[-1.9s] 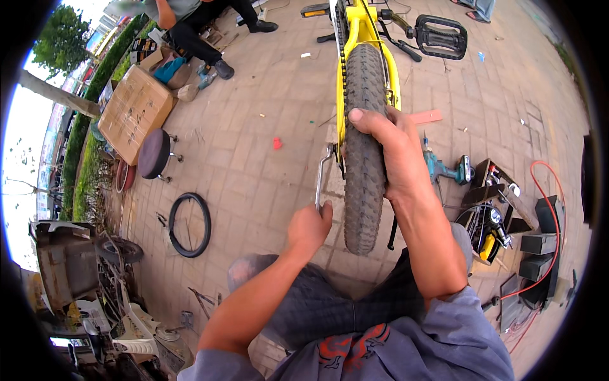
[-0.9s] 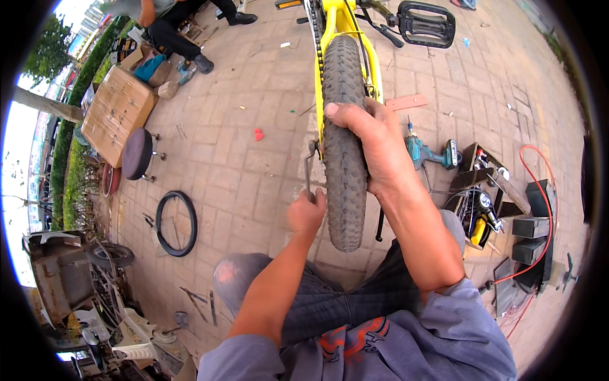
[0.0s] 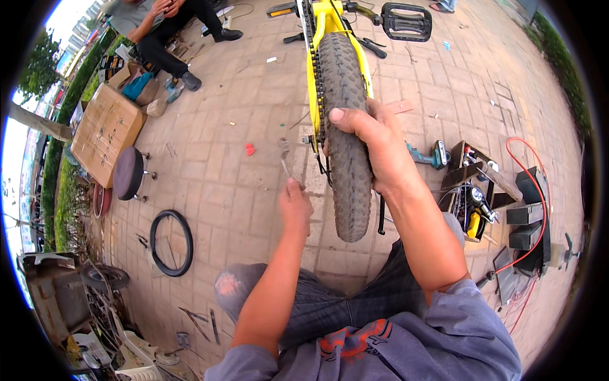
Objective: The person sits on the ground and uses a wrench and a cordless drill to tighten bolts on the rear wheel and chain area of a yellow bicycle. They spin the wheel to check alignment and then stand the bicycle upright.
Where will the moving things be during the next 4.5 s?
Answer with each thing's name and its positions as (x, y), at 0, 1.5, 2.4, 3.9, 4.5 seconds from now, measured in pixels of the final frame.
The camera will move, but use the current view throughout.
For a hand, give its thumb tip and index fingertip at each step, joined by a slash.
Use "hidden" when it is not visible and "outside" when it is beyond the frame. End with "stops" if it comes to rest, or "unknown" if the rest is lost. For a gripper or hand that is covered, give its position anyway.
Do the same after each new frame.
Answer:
yellow bicycle: (338, 81) (368, 53) (335, 41) (270, 64) (286, 53)
long silver wrench: (285, 164) (393, 221) stops
left hand: (290, 177)/(301, 186) (330, 142)/(322, 121) (319, 121)/(315, 118) (251, 129)/(244, 119) (255, 121)/(244, 109)
right hand: (336, 113)/(333, 111) (445, 272)/(446, 275) (341, 172)/(343, 167) (265, 138)/(269, 131) (380, 119)/(382, 109)

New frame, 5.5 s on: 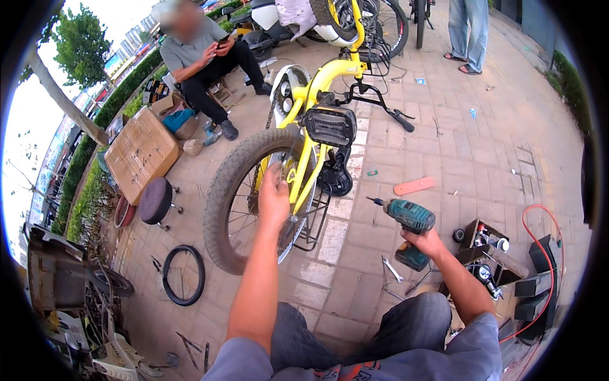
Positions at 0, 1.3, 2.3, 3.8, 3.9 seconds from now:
yellow bicycle: (304, 129) (296, 132) (299, 131) (284, 159) (288, 157)
teal cordless drill: (411, 227) (365, 211) (365, 215) (373, 207) (400, 207)
left hand: (282, 183)/(277, 164) (289, 182)/(283, 164) (297, 180)/(284, 162) (288, 178)/(279, 160) (287, 177)/(278, 159)
right hand: (403, 237)/(404, 225) (353, 217)/(354, 210) (355, 213)/(351, 211) (359, 219)/(362, 215) (385, 221)/(388, 217)

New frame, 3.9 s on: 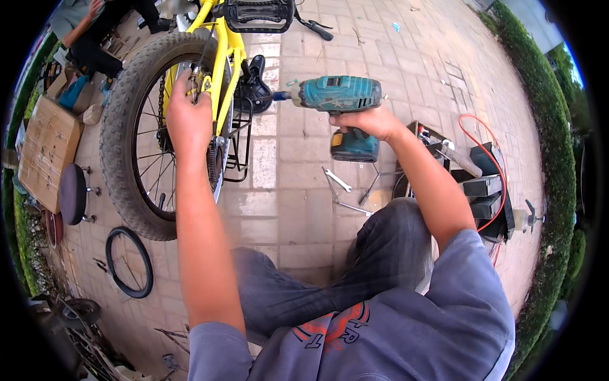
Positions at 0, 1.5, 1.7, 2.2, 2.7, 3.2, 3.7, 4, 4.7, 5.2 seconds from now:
yellow bicycle: (202, 67) (200, 34) (202, 31) (197, 35) (202, 32) (203, 28) (206, 34) (219, 48) (221, 35) (219, 37)
teal cordless drill: (344, 108) (357, 159) (357, 159) (357, 159) (357, 159) (357, 159) (357, 159) (357, 159) (344, 131) (306, 126)
small silver open-end wrench: (337, 180) (304, 103) (248, 66) (219, 53) (206, 53) (209, 53) (245, 48) hidden hidden hidden
left hand: (204, 91)/(190, 74) (212, 96)/(193, 79) (222, 95)/(202, 77) (228, 95)/(199, 72) (228, 94)/(202, 73) (229, 93)/(206, 75) (217, 95)/(196, 76) (215, 99)/(199, 76) (211, 104)/(196, 80) (210, 105)/(197, 78)
right hand: (333, 123)/(334, 119) (324, 116)/(319, 111) (277, 52)/(279, 57) (242, 21)/(250, 33) (222, 27)/(231, 36) (223, 36)/(235, 51) (253, 47)/(266, 68) (372, 161)/(372, 143) (334, 149)/(332, 142) (292, 140)/(293, 142)

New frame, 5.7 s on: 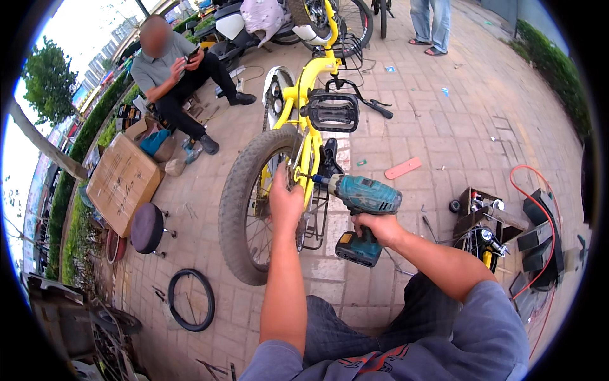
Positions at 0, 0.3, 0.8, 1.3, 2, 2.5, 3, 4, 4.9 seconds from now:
yellow bicycle: (303, 129) (305, 128) (303, 128) (305, 128) (295, 127) (295, 127) (300, 126) (300, 122) (296, 142)
teal cordless drill: (364, 208) (364, 208) (364, 205) (367, 204) (403, 194) (409, 256) (437, 248) stops
left hand: (296, 187)/(286, 162) (297, 186)/(287, 162) (298, 186)/(287, 162) (297, 188)/(286, 163) (300, 183)/(287, 164) (298, 187)/(285, 165) (301, 184)/(288, 163) (311, 178)/(295, 159) (276, 200)/(274, 190)
right hand: (355, 218)/(356, 219) (354, 217)/(355, 218) (356, 213)/(356, 213) (356, 213)/(357, 214) (401, 211)/(400, 203) (420, 258)/(418, 247) (320, 131)/(322, 140) (321, 115)/(326, 118) (305, 210)/(308, 206)

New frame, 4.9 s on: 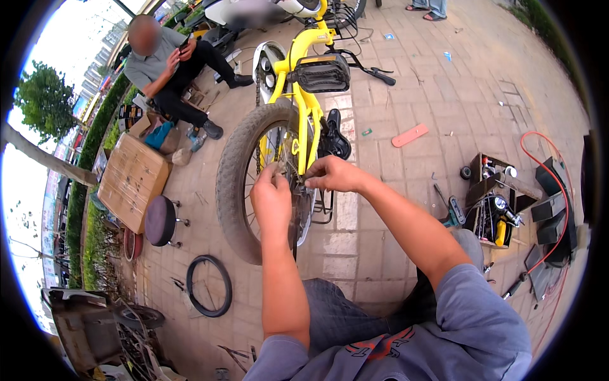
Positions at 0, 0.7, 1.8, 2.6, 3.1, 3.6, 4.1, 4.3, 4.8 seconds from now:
yellow bicycle: (295, 112) (302, 108) (298, 107) (298, 107) (298, 106) (296, 108) (296, 105) (295, 112) (295, 135)
left hand: (280, 174)/(277, 164) (298, 172)/(293, 166) (279, 173)/(274, 165) (284, 173)/(289, 172) (288, 171)/(296, 168) (291, 174)/(293, 168) (287, 174)/(285, 163) (284, 173)/(283, 166) (277, 171)/(277, 165)
right hand: (311, 183)/(315, 178) (299, 162)/(299, 170) (300, 179)/(282, 166) (302, 168)/(289, 160) (298, 159)/(292, 158) (298, 151)/(292, 153) (297, 153)/(288, 153) (341, 145)/(334, 138) (427, 225)/(426, 219)

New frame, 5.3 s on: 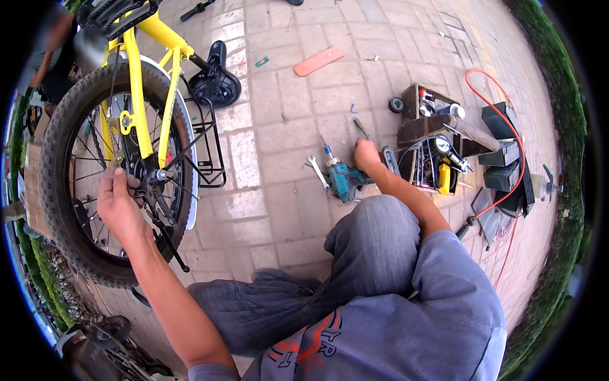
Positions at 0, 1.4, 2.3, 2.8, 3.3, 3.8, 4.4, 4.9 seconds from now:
yellow bicycle: (133, 95) (125, 76) (123, 69) (122, 68) (138, 79) (124, 80) (115, 65) (114, 63)
left hand: (117, 169)/(118, 160) (135, 166)/(134, 152) (139, 158)/(136, 143) (135, 163)/(135, 150) (123, 169)/(121, 157) (129, 170)/(128, 157) (140, 160)/(139, 146) (140, 156)/(137, 145)
right hand: (358, 151)/(358, 149) (279, 129)/(284, 126) (146, 151)/(145, 143) (197, 103)/(190, 92) (346, 138)/(345, 136) (346, 139)/(344, 137) (144, 141)/(143, 139) (148, 140)/(147, 137)

